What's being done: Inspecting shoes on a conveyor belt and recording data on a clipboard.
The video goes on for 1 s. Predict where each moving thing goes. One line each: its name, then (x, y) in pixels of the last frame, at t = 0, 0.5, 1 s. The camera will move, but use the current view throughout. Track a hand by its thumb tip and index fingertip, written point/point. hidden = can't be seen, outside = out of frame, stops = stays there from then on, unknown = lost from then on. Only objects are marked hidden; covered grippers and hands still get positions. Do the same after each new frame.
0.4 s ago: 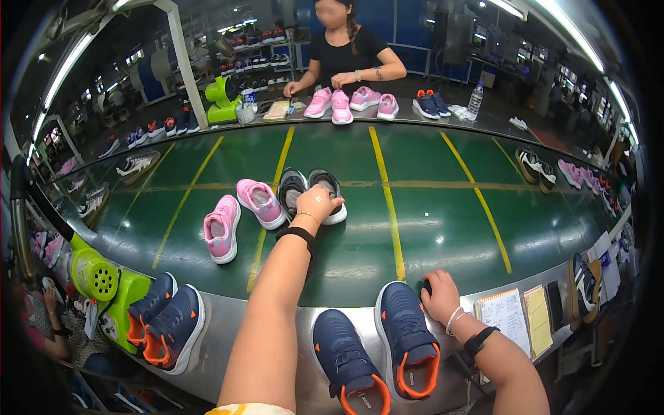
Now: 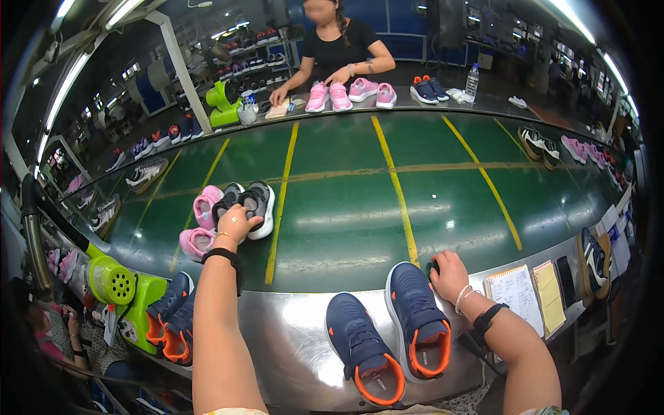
pair of black sneakers: (246, 210) (228, 222) (228, 222)
pink sneaker: (207, 205) (184, 222) (184, 222)
pink sneaker: (197, 243) (201, 259) (201, 259)
left hand: (263, 221)/(249, 215) (323, 324)/(314, 307) (359, 361)/(338, 333)
right hand: (435, 270)/(435, 261) (437, 264)/(440, 254) (430, 335)/(437, 301)

